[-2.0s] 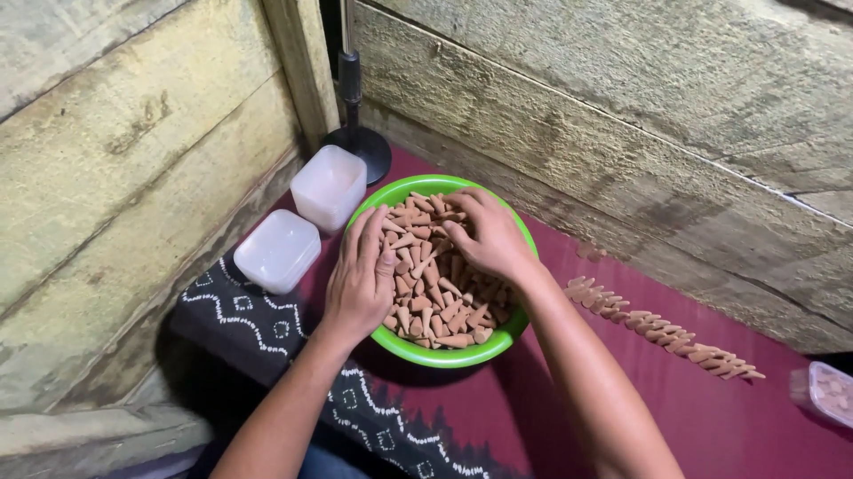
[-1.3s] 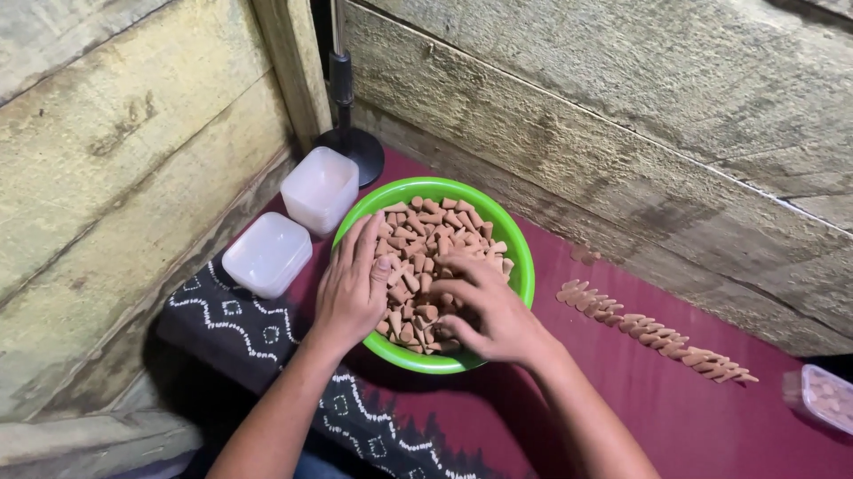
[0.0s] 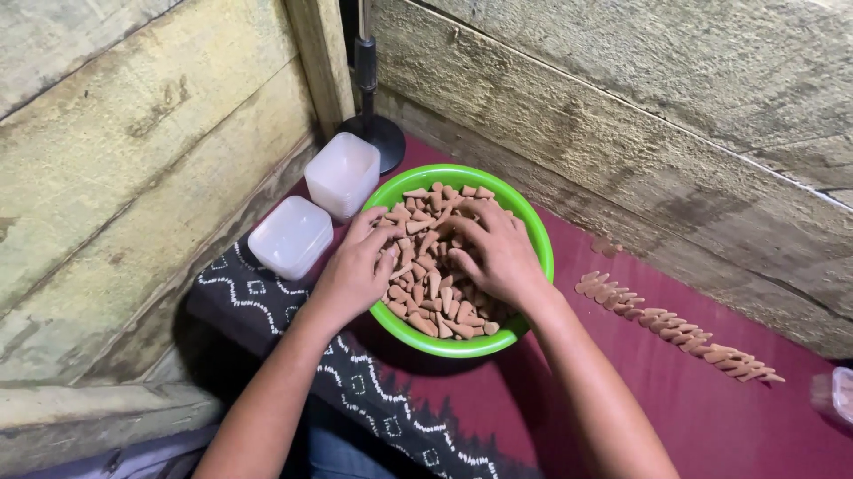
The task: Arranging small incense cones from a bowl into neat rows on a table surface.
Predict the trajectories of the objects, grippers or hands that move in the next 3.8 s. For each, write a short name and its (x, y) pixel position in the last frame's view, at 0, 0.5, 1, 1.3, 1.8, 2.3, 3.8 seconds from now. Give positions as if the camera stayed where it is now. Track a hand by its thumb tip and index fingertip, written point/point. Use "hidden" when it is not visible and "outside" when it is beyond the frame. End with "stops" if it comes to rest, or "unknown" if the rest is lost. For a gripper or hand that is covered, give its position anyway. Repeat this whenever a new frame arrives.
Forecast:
left hand: (391, 254)/(401, 234) (415, 268)/(416, 263) (421, 287)/(424, 266) (429, 277)/(429, 267) (401, 216)/(400, 207) (401, 222)/(402, 217) (396, 224)/(405, 210)
right hand: (451, 254)/(447, 221) (494, 243)/(491, 230) (487, 248)/(487, 228) (487, 250)/(488, 230) (462, 249)/(472, 219) (405, 306)/(397, 269) (491, 233)/(493, 226)

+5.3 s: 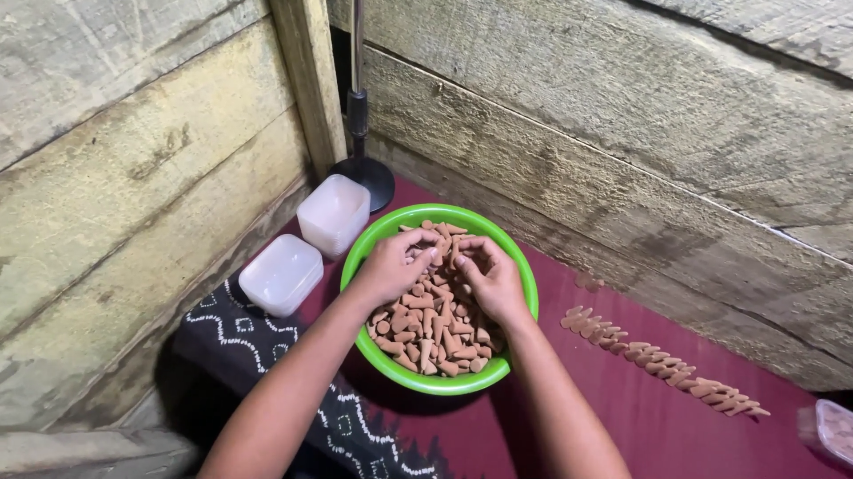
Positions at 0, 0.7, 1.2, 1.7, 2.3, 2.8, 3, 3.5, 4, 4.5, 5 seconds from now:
brown incense cone: (441, 247) (443, 257) (443, 257) (443, 248) (464, 387) (659, 453) (747, 445) hidden hidden hidden hidden
brown incense cone: (454, 251) (452, 258) (451, 258) (459, 246) (604, 419) outside (790, 471) (783, 427) (785, 424) (781, 422) (794, 428)
left hand: (430, 247)/(441, 236) (439, 254)/(447, 244) (436, 254)/(448, 243) (437, 253)/(440, 240) (457, 390)/(461, 384) (652, 458)/(655, 451) (742, 452)/(746, 444) (762, 423)/(769, 418) (756, 415)/(755, 411) (751, 415)/(756, 409) (747, 405)/(740, 398)
right hand: (461, 255)/(461, 241) (462, 256)/(461, 240) (462, 257)/(459, 243) (462, 253)/(463, 235) (604, 424)/(603, 418) outside outside/(803, 467) (786, 435)/(786, 425) (788, 432)/(784, 421) (780, 429)/(781, 419) (785, 431)/(794, 419)

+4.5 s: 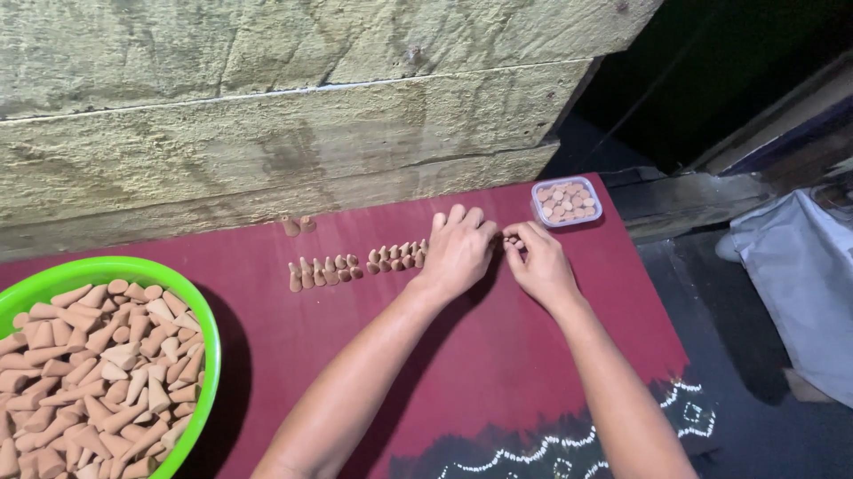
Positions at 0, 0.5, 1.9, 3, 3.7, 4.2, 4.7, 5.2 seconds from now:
left hand: (486, 249)/(486, 242) (468, 249)/(463, 246) (406, 330)/(399, 337) outside (7, 466)/outside (77, 405)/(49, 359) outside outside
right hand: (509, 245)/(503, 238) (511, 245)/(508, 232) (514, 255)/(513, 248) outside (42, 411)/outside (110, 373)/(119, 328) (28, 455)/(1, 404) (127, 351)/(120, 343)

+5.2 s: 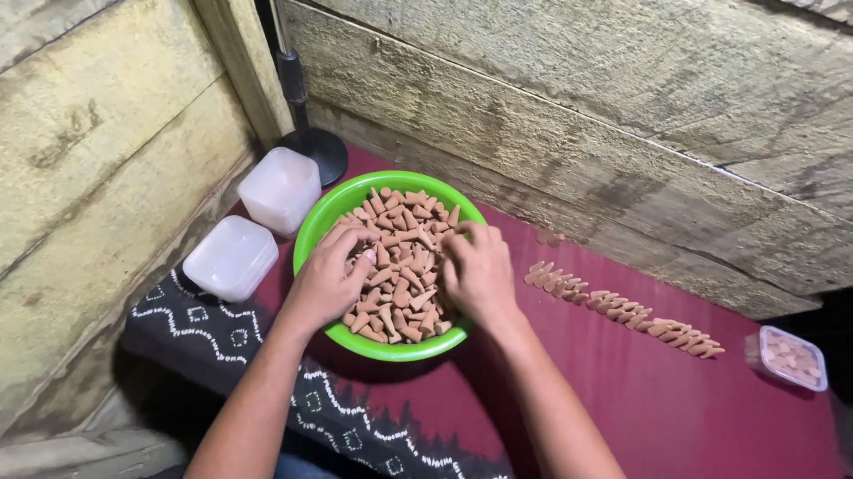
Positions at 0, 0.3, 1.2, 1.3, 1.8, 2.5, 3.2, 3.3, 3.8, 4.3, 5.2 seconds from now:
brown incense cone: hidden hidden hidden hidden hidden hidden hidden hidden (383, 220) (411, 223) (413, 229)
left hand: (369, 255)/(379, 240) (368, 255)/(375, 236) (411, 344)/(438, 315) (415, 340)/(439, 303) (407, 258)/(415, 234) (429, 329)/(425, 312) (347, 247)/(349, 229) (345, 246)/(347, 227) (377, 234)/(377, 214) (403, 228)/(411, 210) (404, 232)/(415, 217)
right hand: (447, 254)/(446, 246) (463, 244)/(456, 236) (452, 310)/(455, 324) (451, 312)/(456, 326) (454, 311)/(463, 326) (478, 311)/(469, 329) (420, 300)/(409, 279) (407, 298)/(411, 280) (428, 234)/(434, 199) (438, 224)/(443, 208) (430, 233)/(431, 214)

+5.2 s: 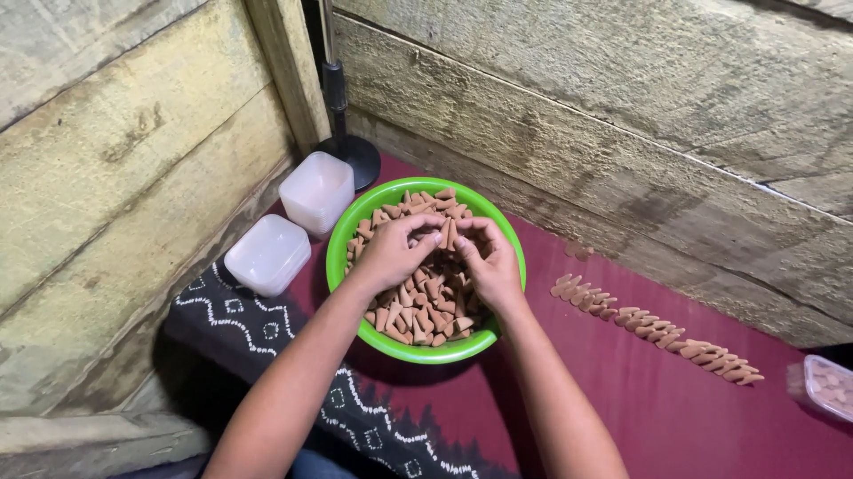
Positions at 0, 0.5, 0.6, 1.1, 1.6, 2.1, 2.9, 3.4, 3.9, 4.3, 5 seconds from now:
brown incense cone: (444, 233) (430, 238) (448, 289) (559, 360) (559, 295) (558, 294) (557, 296) hidden hidden hidden hidden
brown incense cone: (452, 234) (462, 263) (475, 299) (577, 359) (580, 310) (573, 302) (573, 301) hidden hidden hidden hidden
left hand: (435, 235)/(446, 222) (423, 248)/(427, 225) (445, 292)/(450, 269) (555, 369)/(561, 358) (559, 303)/(561, 293) (558, 302)/(559, 290) (556, 306)/(558, 291) (560, 304)/(561, 294) (558, 305)/(562, 290) (554, 304)/(559, 290) (548, 310)/(554, 287)
right hand: (460, 238)/(462, 220) (462, 270)/(457, 251) (474, 305)/(470, 290) (582, 362)/(581, 351) (584, 311)/(588, 304) (577, 305)/(577, 297) (576, 304)/(578, 295) (576, 300)/(574, 294) (576, 301)/(575, 293) (574, 299)/(574, 293) (592, 316)/(589, 317)

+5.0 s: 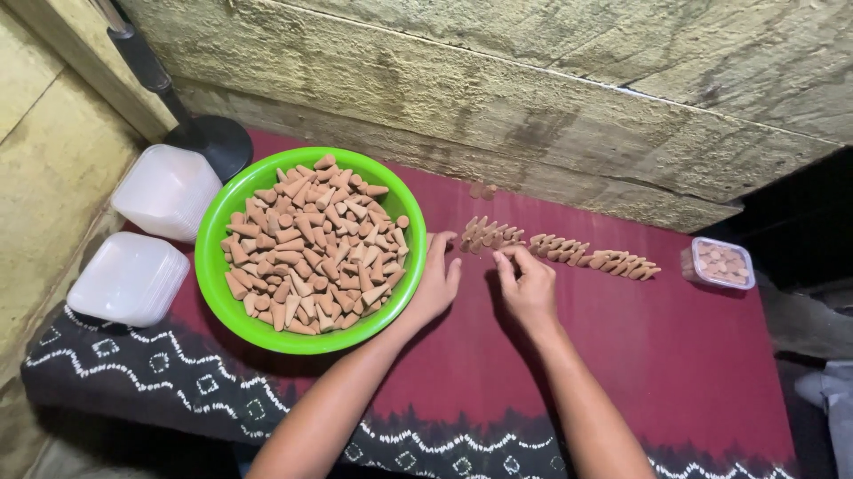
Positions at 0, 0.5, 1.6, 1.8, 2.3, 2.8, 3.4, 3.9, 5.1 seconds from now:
left hand: (456, 262)/(456, 237) (380, 371)/(369, 388) (231, 271)/(239, 235) (222, 271)/(211, 230) (269, 268)/(248, 227) (304, 286)/(312, 266) (285, 199)/(289, 187) (299, 160)/(295, 131) (313, 169)/(315, 148)
right hand: (498, 256)/(495, 258) (447, 291)/(438, 287) (305, 304)/(290, 269) (282, 327)/(259, 285) (305, 233)/(309, 222) (374, 232)/(363, 215) (381, 227)/(368, 215) (372, 219)/(365, 212) (355, 183)/(339, 143)

